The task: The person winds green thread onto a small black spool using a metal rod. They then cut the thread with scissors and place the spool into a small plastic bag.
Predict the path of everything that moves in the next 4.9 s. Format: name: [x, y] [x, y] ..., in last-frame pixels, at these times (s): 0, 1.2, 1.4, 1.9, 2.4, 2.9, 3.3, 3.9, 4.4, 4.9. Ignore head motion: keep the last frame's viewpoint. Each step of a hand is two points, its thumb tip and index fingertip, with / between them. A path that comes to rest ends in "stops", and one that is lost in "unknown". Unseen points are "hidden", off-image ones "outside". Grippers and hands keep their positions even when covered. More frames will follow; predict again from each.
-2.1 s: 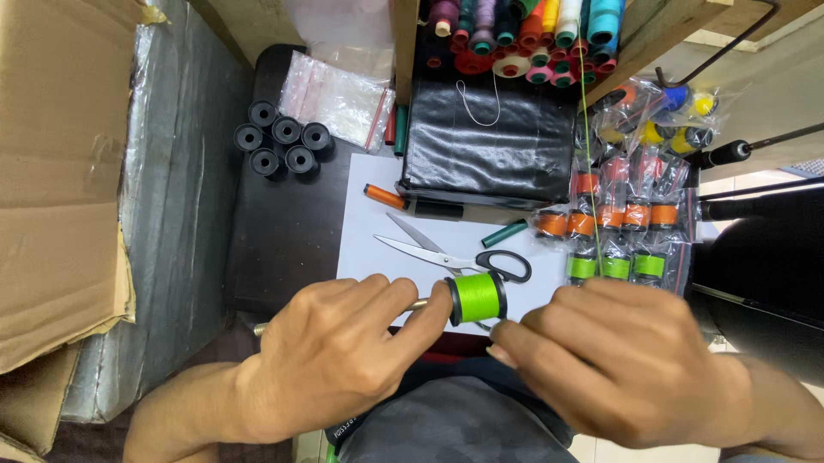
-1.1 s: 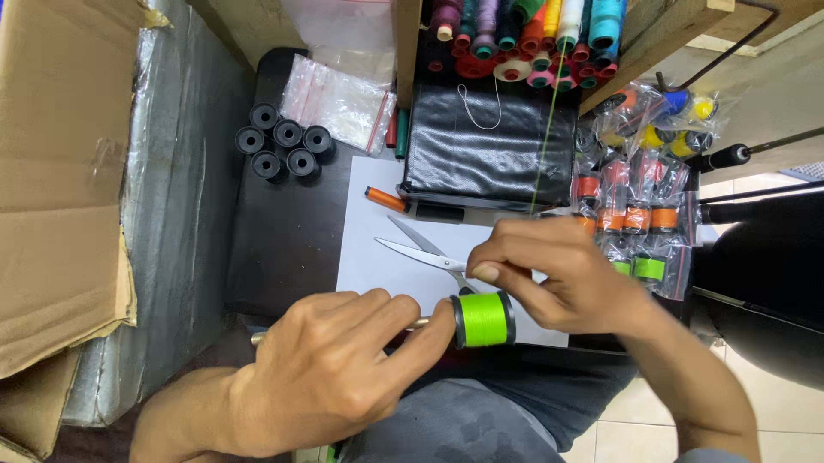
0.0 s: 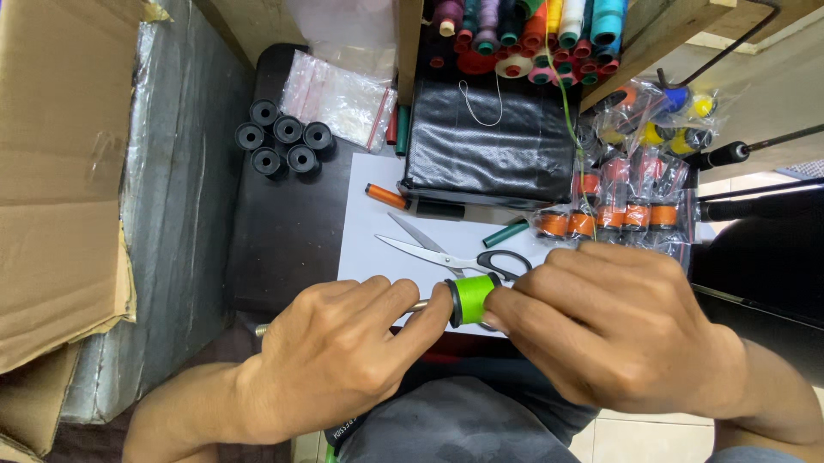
black spool wound with green thread: [472, 300] [483, 309] [486, 313] [491, 317] [486, 309] [467, 267] [481, 295] [493, 324] [477, 287] [489, 311]
metal rod: [399, 310] [405, 315] [405, 319] [411, 319] [402, 315] [382, 284] [403, 307] [410, 328] [393, 302] [410, 317]
strand of green thread: [574, 139] [544, 131] [544, 124] [535, 119] [533, 125] [549, 141] [581, 145] [551, 130] [575, 146] [578, 138]
left hand: [414, 303]/[441, 292] [428, 313]/[449, 299] [430, 322]/[449, 307] [435, 318]/[453, 310] [427, 313]/[448, 300] [397, 274]/[430, 265] [417, 304]/[444, 290] [434, 325]/[452, 316] [411, 291]/[437, 278] [438, 315]/[456, 303]
right hand: [495, 311]/[506, 306] [490, 277]/[497, 267] [487, 264]/[491, 255] [490, 263]/[490, 256] [484, 257]/[473, 264] [467, 326]/[478, 316] [497, 335]/[513, 326] [489, 268]/[496, 265] [474, 359]/[488, 339] [506, 315]/[515, 309]

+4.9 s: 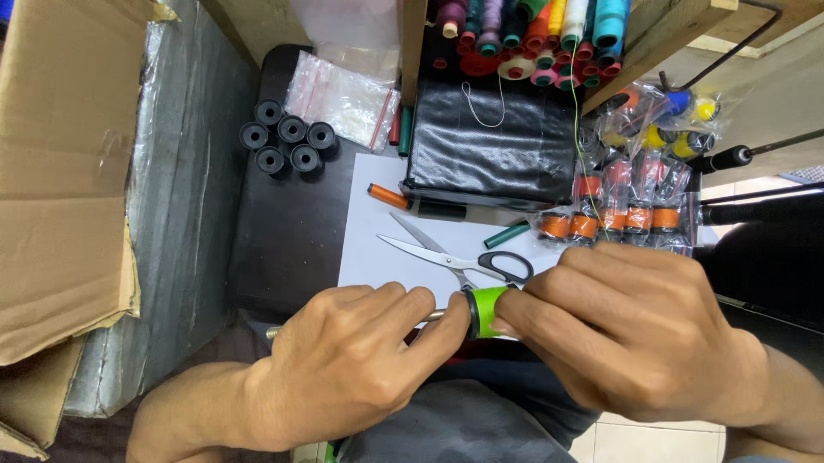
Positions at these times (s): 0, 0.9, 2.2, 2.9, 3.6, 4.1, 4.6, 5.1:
black spool wound with green thread: [489, 313] [480, 300] [485, 312] [486, 306] [494, 324] [475, 281] [483, 298] [483, 301]
metal rod: [411, 318] [395, 311] [407, 320] [407, 313] [412, 328] [396, 296] [402, 310] [404, 311]
strand of green thread: [578, 141] [546, 133] [574, 144] [556, 146] [547, 133] [539, 146] [577, 151] [575, 153]
left hand: [439, 315]/[457, 304] [420, 310]/[442, 296] [443, 320]/[453, 305] [430, 314]/[453, 299] [436, 321]/[454, 316] [423, 294]/[437, 276] [434, 303]/[443, 293] [432, 306]/[446, 296]
right hand: [506, 316]/[515, 310] [468, 272]/[458, 264] [494, 316]/[510, 302] [482, 327]/[509, 308] [490, 283]/[500, 264] [461, 323]/[478, 325] [503, 353]/[514, 346] [503, 356]/[513, 345]

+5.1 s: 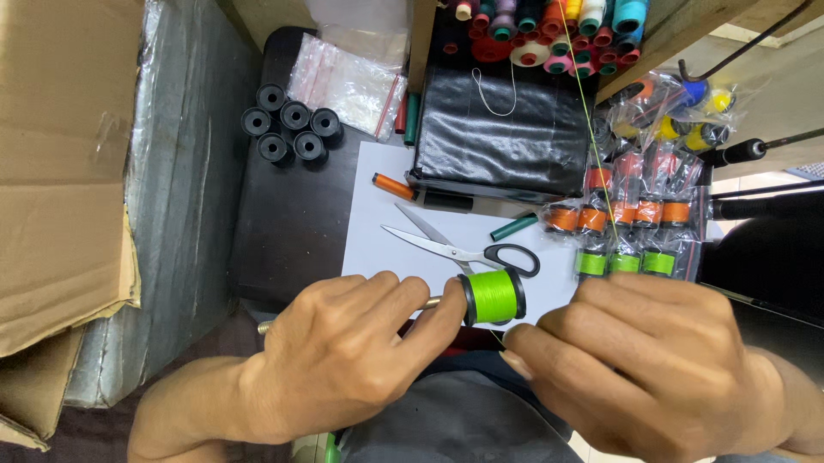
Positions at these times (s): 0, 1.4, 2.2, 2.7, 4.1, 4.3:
black spool wound with green thread: [492, 297] [484, 290] [495, 305] [497, 316] [494, 298] [498, 309]
strand of green thread: [594, 144] [585, 152] [579, 142] [552, 131] [607, 152] [616, 150]
left hand: [439, 301]/[453, 291] [436, 302]/[448, 283] [451, 314]/[456, 300] [438, 314]/[461, 309] [439, 302]/[453, 292] [447, 314]/[457, 302]
right hand: [514, 355]/[523, 343] [487, 369]/[494, 353] [498, 349]/[512, 335] [502, 308]/[508, 298] [505, 369]/[504, 354] [501, 357]/[514, 341]

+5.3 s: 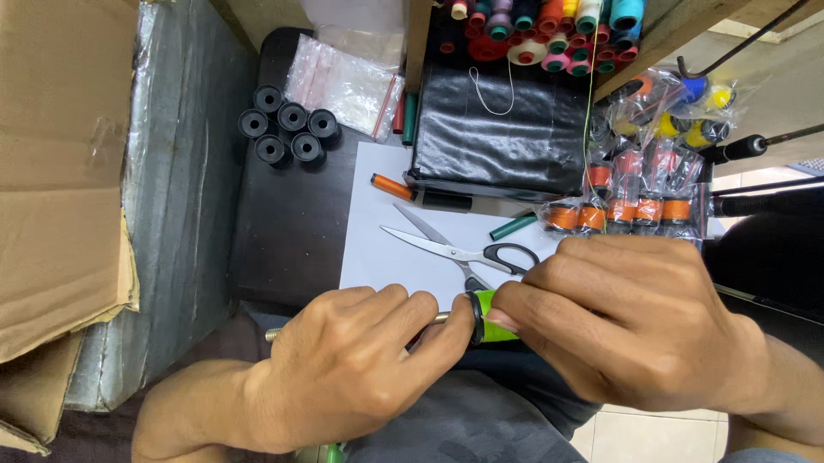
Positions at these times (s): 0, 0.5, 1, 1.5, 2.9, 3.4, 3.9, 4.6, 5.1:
black spool wound with green thread: [496, 316] [506, 330] [490, 284] [496, 299] [501, 315] [484, 283] [494, 298] [493, 308] [501, 312]
metal rod: [416, 320] [421, 333] [408, 295] [415, 309] [418, 320] [402, 295] [411, 306] [414, 312] [417, 316]
strand of green thread: [586, 135] [578, 126] [558, 141] [594, 146] [543, 125] [542, 135] [588, 148] [559, 135] [561, 120]
left hand: [435, 313]/[462, 309] [447, 329]/[469, 321] [439, 291]/[449, 275] [453, 309]/[457, 292] [444, 321]/[462, 309] [427, 291]/[443, 277] [452, 305]/[451, 293] [439, 308]/[461, 298] [437, 312]/[462, 308]
right hand: [494, 308]/[512, 300] [504, 279]/[505, 271] [469, 333]/[473, 327] [499, 351]/[514, 334] [484, 257]/[487, 254] [475, 306]/[479, 310] [495, 352]/[506, 342] [494, 303]/[508, 299] [494, 254]/[496, 248]

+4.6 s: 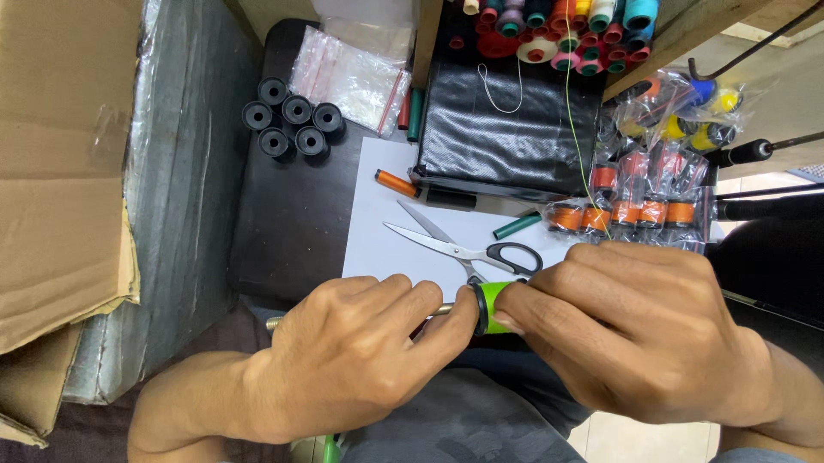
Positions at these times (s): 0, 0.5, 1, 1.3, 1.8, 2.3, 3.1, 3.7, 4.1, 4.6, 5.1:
black spool wound with green thread: [498, 309] [507, 313] [489, 278] [494, 293] [497, 297] [508, 315] [482, 222] [496, 232] [492, 250] [458, 268] [463, 247]
metal rod: [418, 311] [422, 315] [406, 289] [411, 301] [416, 305] [423, 318] [417, 243] [434, 261] [443, 274] [465, 261] [468, 238]
strand of green thread: [573, 135] [573, 121] [591, 144] [611, 145] [588, 132] [571, 114] [582, 131] [547, 132] [548, 136] [539, 147] [543, 150]
left hand: [444, 308]/[466, 298] [442, 312]/[467, 308] [433, 286]/[449, 272] [439, 297]/[455, 286] [439, 296]/[463, 290] [454, 320]/[472, 308] [445, 237]/[461, 220] [451, 246]/[476, 237] [461, 280]/[464, 250] [448, 279]/[466, 244] [447, 251]/[461, 231]
right hand: [502, 304]/[516, 301] [501, 254]/[504, 248] [480, 347]/[488, 330] [493, 339]/[508, 324] [490, 303]/[510, 296] [498, 266]/[502, 256] [484, 259]/[513, 275] [505, 246]/[489, 239] [490, 265]/[493, 265] [452, 283]/[461, 277] [458, 264]/[463, 253]

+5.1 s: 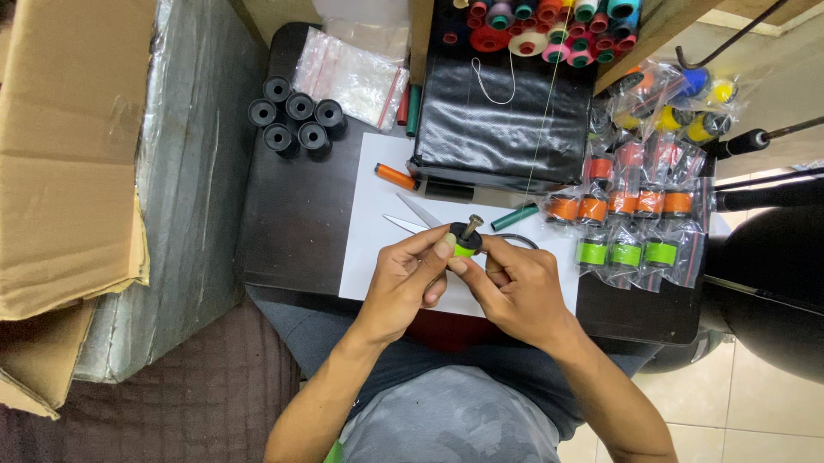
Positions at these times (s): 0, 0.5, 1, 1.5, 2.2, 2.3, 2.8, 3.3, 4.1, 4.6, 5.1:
black spool wound with green thread: [462, 240] [457, 243] [450, 265] [384, 230] [388, 262] [389, 267] [382, 269] [373, 254] [351, 260] [350, 268] [339, 273]
metal rod: [467, 233] [465, 233] [481, 261] [563, 258] [477, 217] [473, 217] [471, 214] [456, 207] stops
black-handled scissors: [461, 246] [461, 246] [461, 246] [461, 246] [461, 246] [461, 246] [461, 246] [464, 245] [484, 320] [469, 305] [480, 266]
strand of green thread: [538, 144] [543, 144] [537, 156] [511, 158] [474, 160] [472, 161] [470, 161] [468, 162] [465, 161] [466, 159] [482, 156]
left hand: [446, 244]/[461, 226] [447, 247]/[457, 227] [460, 275]/[465, 245] [382, 238]/[388, 210] [384, 278]/[384, 240] [386, 283]/[386, 243] [378, 282]/[385, 246] [352, 252]/[385, 247] [338, 268]/[359, 243] [338, 283]/[355, 248] [326, 287]/[343, 252]
right hand: [457, 257]/[462, 246] [460, 258]/[482, 247] [545, 232]/[536, 232] [652, 252]/[629, 256] [528, 241]/[526, 228] [524, 241]/[520, 230] [514, 235]/[524, 228] [490, 271]/[497, 241] [519, 358]/[484, 312] [525, 356]/[467, 329] [500, 317]/[493, 261]

